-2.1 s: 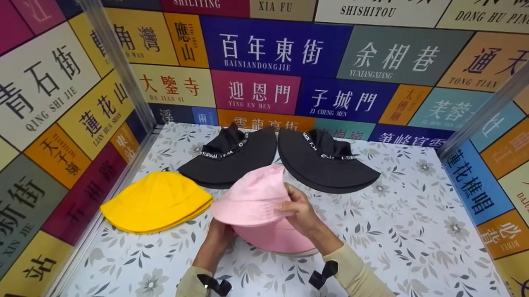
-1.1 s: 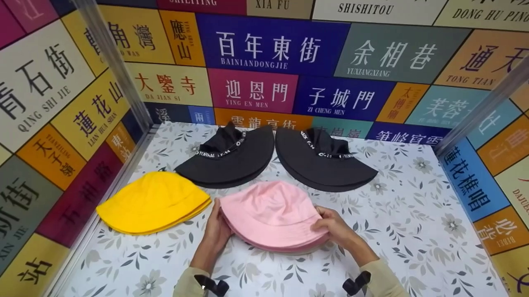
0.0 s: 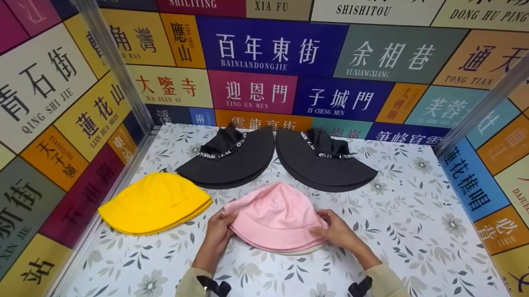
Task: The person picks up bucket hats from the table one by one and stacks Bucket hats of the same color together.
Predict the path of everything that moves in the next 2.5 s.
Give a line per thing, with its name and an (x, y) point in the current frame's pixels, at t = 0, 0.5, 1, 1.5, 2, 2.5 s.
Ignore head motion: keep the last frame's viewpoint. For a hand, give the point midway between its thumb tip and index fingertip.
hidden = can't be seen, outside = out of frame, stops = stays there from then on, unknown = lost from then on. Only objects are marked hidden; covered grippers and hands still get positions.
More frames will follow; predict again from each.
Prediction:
pink bucket hat: (275, 216) (277, 217) (278, 218) (282, 218) (283, 222) (286, 221)
pink bucket hat with beige underside: (279, 250) (280, 251) (281, 252) (285, 251) (286, 258) (289, 258)
left hand: (243, 204) (241, 201) (244, 206) (250, 211) stops

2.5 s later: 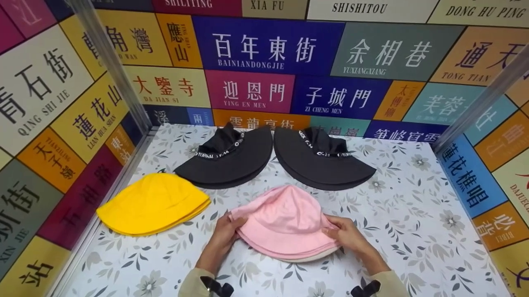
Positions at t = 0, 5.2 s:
left hand: (250, 211) (212, 161)

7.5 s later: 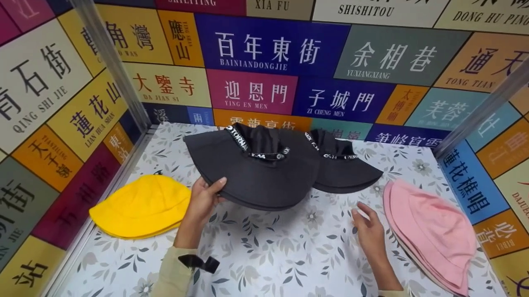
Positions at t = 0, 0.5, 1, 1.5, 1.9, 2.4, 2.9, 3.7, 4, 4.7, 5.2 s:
black bucket hat with lettered band: (254, 167) (281, 192) (302, 208) (305, 217) (304, 225) (295, 224) stops
left hand: (230, 170) (256, 189) (268, 202) (261, 195) (258, 196) (248, 195) (249, 199) stops
right hand: (361, 202) (354, 200) (356, 206) (367, 208) (367, 205) (363, 206) (360, 214) (364, 202) (372, 189) (371, 180) (364, 181)

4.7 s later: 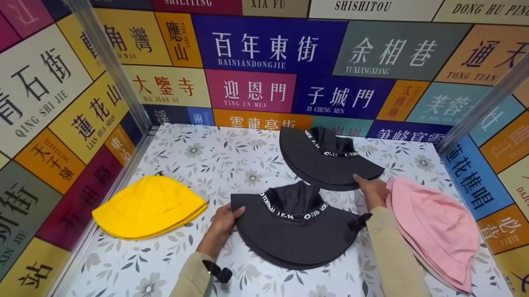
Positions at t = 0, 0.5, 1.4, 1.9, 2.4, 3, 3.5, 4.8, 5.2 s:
black bucket hat with lettered band: (295, 225) (295, 226) (296, 225) (297, 224) (296, 225) (297, 232) (291, 240) (293, 255) (293, 254)
black bucket hat with lettered band: (328, 159) (327, 160) (329, 160) (338, 155) (332, 154) (303, 169) (297, 191) (291, 214) (293, 213)
left hand: (251, 201) (251, 202) (251, 203) (250, 203) (250, 204) (249, 201) (246, 194) (248, 193) (247, 189)
right hand: (373, 177) (365, 178) (364, 171) (365, 165) (362, 164) (347, 177) (339, 199) (364, 208) (356, 206)

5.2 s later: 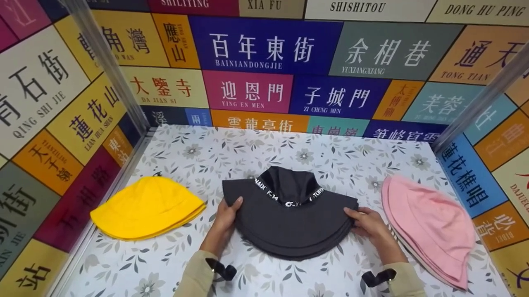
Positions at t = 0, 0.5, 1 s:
black bucket hat with lettered band: (291, 253) (294, 232) (291, 230)
black bucket hat with lettered band: (290, 210) (294, 192) (291, 192)
right hand: (354, 204) (358, 183) (353, 185)

